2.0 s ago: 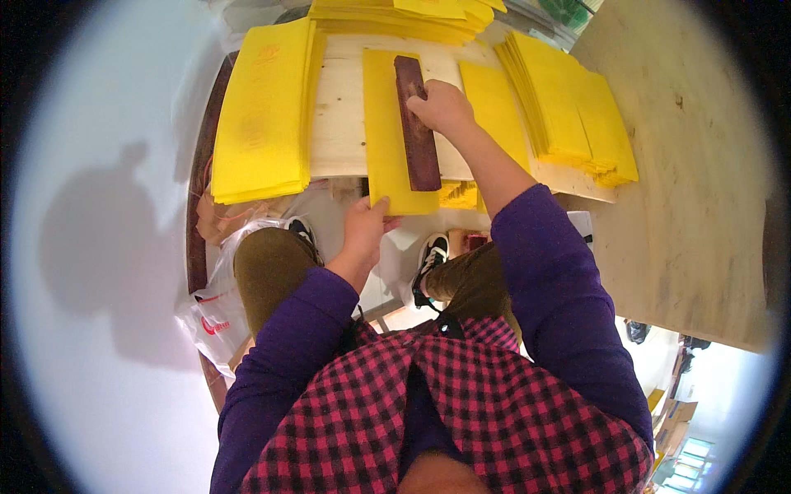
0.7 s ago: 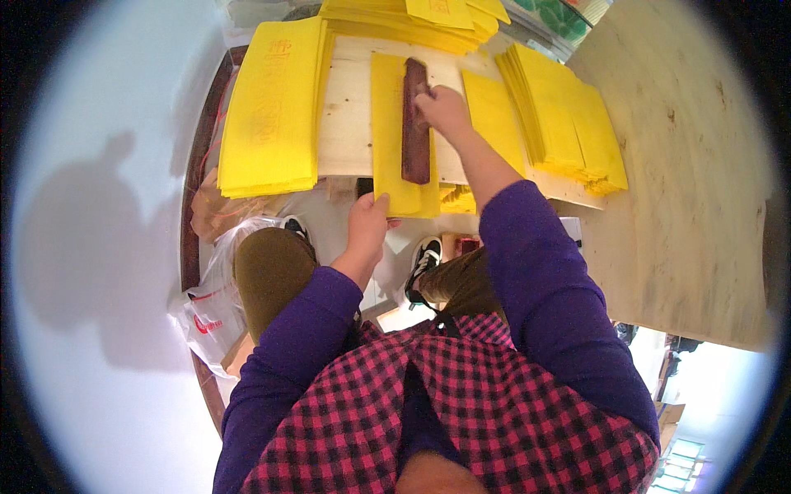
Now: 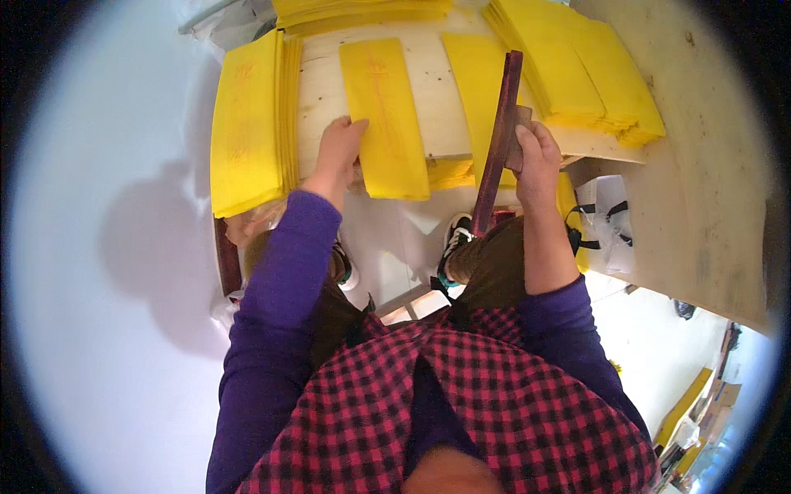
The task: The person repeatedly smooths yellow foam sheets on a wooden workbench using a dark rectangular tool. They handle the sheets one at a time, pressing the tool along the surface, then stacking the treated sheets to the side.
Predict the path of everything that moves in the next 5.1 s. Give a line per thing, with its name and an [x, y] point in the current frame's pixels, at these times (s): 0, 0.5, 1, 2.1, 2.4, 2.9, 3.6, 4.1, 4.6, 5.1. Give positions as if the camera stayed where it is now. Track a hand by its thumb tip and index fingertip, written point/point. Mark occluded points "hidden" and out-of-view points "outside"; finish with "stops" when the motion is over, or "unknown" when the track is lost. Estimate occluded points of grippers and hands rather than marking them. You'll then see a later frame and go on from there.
long dark red wooden stamp: [501, 140] [508, 139] [498, 139] [570, 159] [571, 162] [564, 152] [623, 193] [510, 257] [496, 252] [496, 252]
yellow sheet: [386, 116] [355, 108] [246, 109] [248, 121] stops
yellow sheet: [478, 99] [478, 99] [478, 99] [496, 115] [496, 111] [416, 125] [383, 120] [375, 121] [358, 121] [356, 120]
left hand: [365, 121]/[372, 122] [338, 86]/[347, 77] [224, 104]/[235, 87] [478, 159]/[478, 170] [476, 149]/[476, 157] [385, 178]/[389, 181] [346, 169]/[348, 168] [335, 173]/[345, 171] [307, 173]/[328, 182] [302, 185]/[325, 192]
right hand: [521, 126]/[516, 127] [526, 129]/[520, 132] [517, 128]/[511, 131] [598, 147]/[592, 158] [600, 149]/[595, 155] [590, 140]/[584, 144] [653, 187]/[651, 184] [512, 257]/[518, 255] [501, 257]/[502, 258] [503, 255]/[501, 258]

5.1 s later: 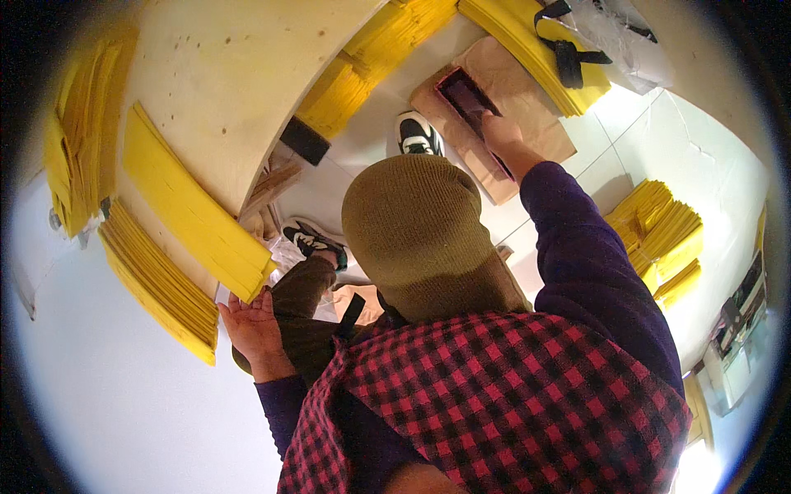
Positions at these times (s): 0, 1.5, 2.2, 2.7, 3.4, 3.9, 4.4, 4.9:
long dark red wooden stamp: [478, 121] [136, 235] [192, 180] [196, 174] [202, 174] [180, 191] [222, 187] [217, 199]
yellow sheet: [193, 207] [203, 177] stops
left hand: [218, 304]/[237, 284] [251, 253]/[254, 236] [255, 251]/[257, 233] [256, 250]/[258, 233] [253, 255]/[255, 239] [250, 252]/[245, 236] [232, 251]/[218, 240] [201, 217]/[196, 217]
right hand: [487, 122]/[490, 122] [98, 259]/[97, 196] [164, 194]/[167, 157] [167, 185]/[171, 151] [176, 181]/[181, 153] [144, 187]/[168, 167] [197, 165]/[214, 164] [189, 177]/[205, 165]

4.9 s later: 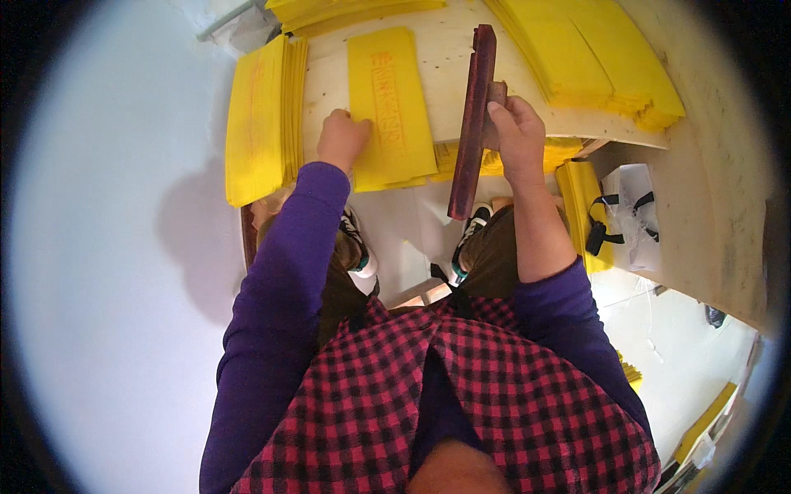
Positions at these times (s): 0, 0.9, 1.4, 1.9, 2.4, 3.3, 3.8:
long dark red wooden stamp: [475, 121] [486, 118] [476, 118] [476, 123] [425, 100] [406, 103] [407, 103]
yellow sheet: [388, 106] [300, 101] [264, 123] stops
left hand: [362, 122]/[347, 120] [268, 96]/[267, 80] [212, 123]/[206, 113] [366, 184]/[358, 182] [385, 169]/[390, 167] [398, 176]/[404, 171] [389, 166]/[400, 164]
right hand: [492, 102]/[491, 108] [503, 102]/[502, 111] [494, 100]/[493, 107] [493, 102]/[492, 110] [419, 75]/[440, 79] [393, 86]/[410, 79] [393, 85]/[411, 80]

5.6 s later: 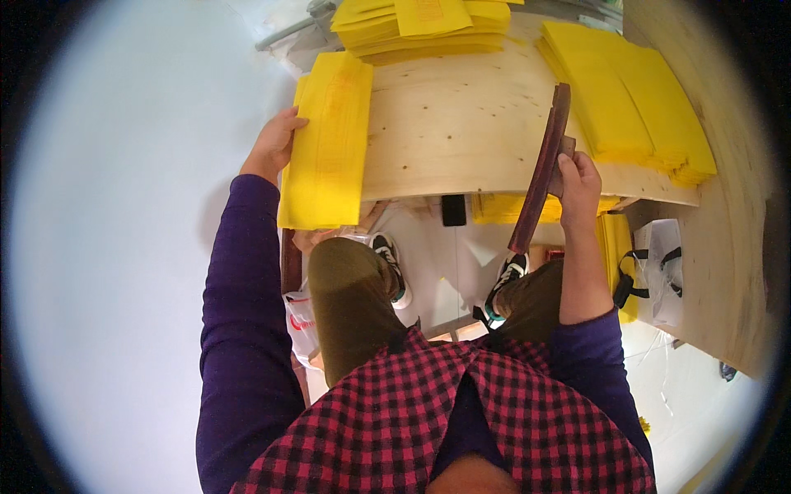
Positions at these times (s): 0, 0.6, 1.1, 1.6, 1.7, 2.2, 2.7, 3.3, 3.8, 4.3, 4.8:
long dark red wooden stamp: [545, 167] [534, 165] [537, 166] [536, 166] [537, 166] [533, 169] [538, 163] [653, 214] [653, 214] [651, 214] [647, 210]
yellow sheet: [330, 138] [330, 146] [328, 145] [327, 142] [323, 140] [314, 143] [318, 137] stops
left hand: [312, 118]/[321, 105] [310, 127]/[306, 130] [310, 127]/[307, 132] [300, 117]/[301, 118] [293, 118]/[297, 115] [287, 124]/[292, 118] [303, 81]/[304, 71] [572, 118]/[566, 125] [591, 105]/[591, 119] [603, 105]/[596, 111] [592, 105]/[585, 110]
right hand: [564, 155]/[560, 158] [549, 153]/[546, 155] [551, 153]/[550, 159] [551, 152]/[550, 156] [552, 153]/[551, 157] [548, 155]/[547, 158] [566, 161]/[563, 162] [676, 221]/[673, 219] [678, 222]/[673, 220] [678, 222]/[673, 221] [673, 217]/[668, 218]

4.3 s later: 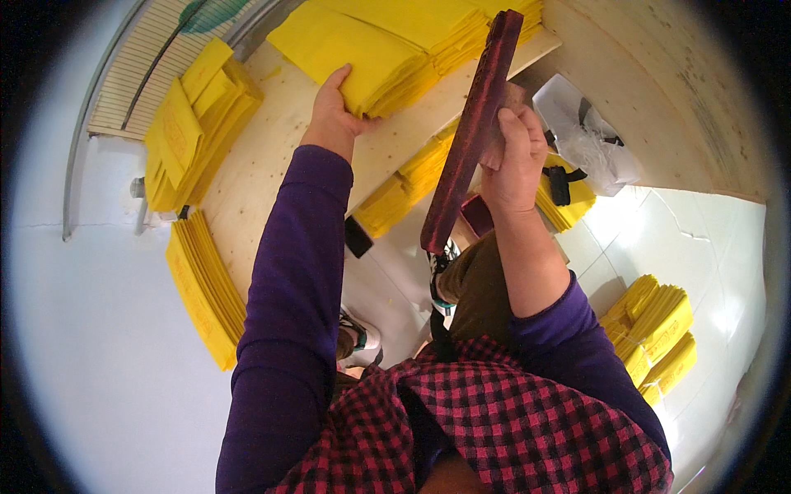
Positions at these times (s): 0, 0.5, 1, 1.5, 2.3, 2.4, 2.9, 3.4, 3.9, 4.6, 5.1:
long dark red wooden stamp: [473, 128] [464, 130] [453, 132] [452, 133] [523, 190] [514, 223] [493, 236] [486, 222] [455, 224] hidden hidden
thick stack of yellow sheets: [351, 56] [343, 62] [319, 110] [310, 190] [297, 249] [296, 249] [298, 252] [301, 250] [294, 257] [305, 262] [324, 249]
left hand: [351, 65]/[361, 71] [343, 77]/[351, 81] [312, 144]/[325, 141] [313, 241]/[322, 226] [290, 298]/[302, 283] [289, 299]/[301, 285] [284, 308]/[301, 293] [287, 309]/[304, 295] [296, 305]/[311, 288] [332, 286]/[344, 265] [359, 281]/[380, 258]
right hand: [508, 110]/[500, 114] [495, 110]/[490, 118] [484, 109]/[478, 114] [483, 106]/[480, 115] [529, 195]/[539, 189] [515, 222]/[523, 214] [500, 239]/[501, 238] [493, 236]/[500, 234] [513, 151]/[502, 152] [442, 277]/[388, 259] [416, 265]/[411, 240]

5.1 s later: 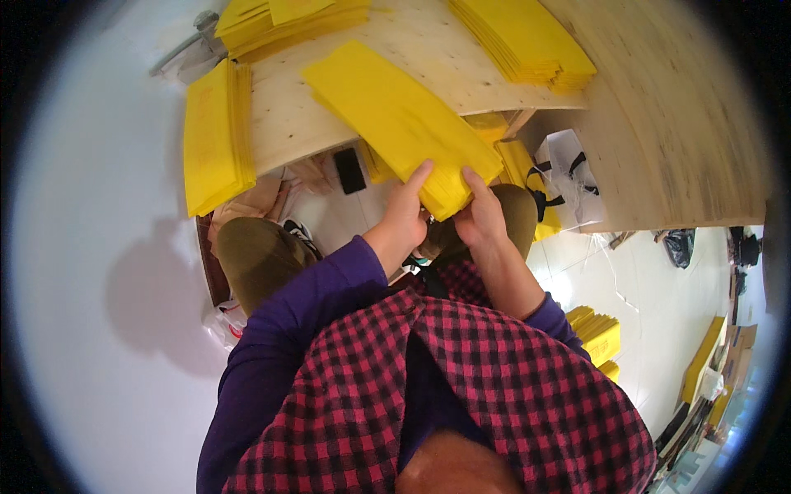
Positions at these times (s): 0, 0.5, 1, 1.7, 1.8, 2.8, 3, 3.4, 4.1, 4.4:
thick stack of yellow sheets: [402, 126] [448, 139] [443, 163] [395, 127] [396, 124] [386, 117] [397, 120] [405, 123] [434, 115] [453, 65]
left hand: [418, 162]/[426, 163] [320, 142]/[365, 137] [305, 169]/[349, 160] [312, 205]/[340, 192] [318, 203]/[342, 191] [336, 183]/[352, 174] [353, 189]/[368, 184] [322, 181]/[366, 183] [418, 132]/[415, 125] [443, 78]/[432, 69]
right hand: [471, 167]/[462, 158] [544, 177]/[534, 167] [570, 131]/[554, 123] [464, 39]/[457, 51] [457, 32]/[452, 46] [470, 126]/[447, 137] [445, 129]/[407, 134] [452, 130]/[416, 132] [459, 133]/[456, 123] [483, 82]/[475, 76]

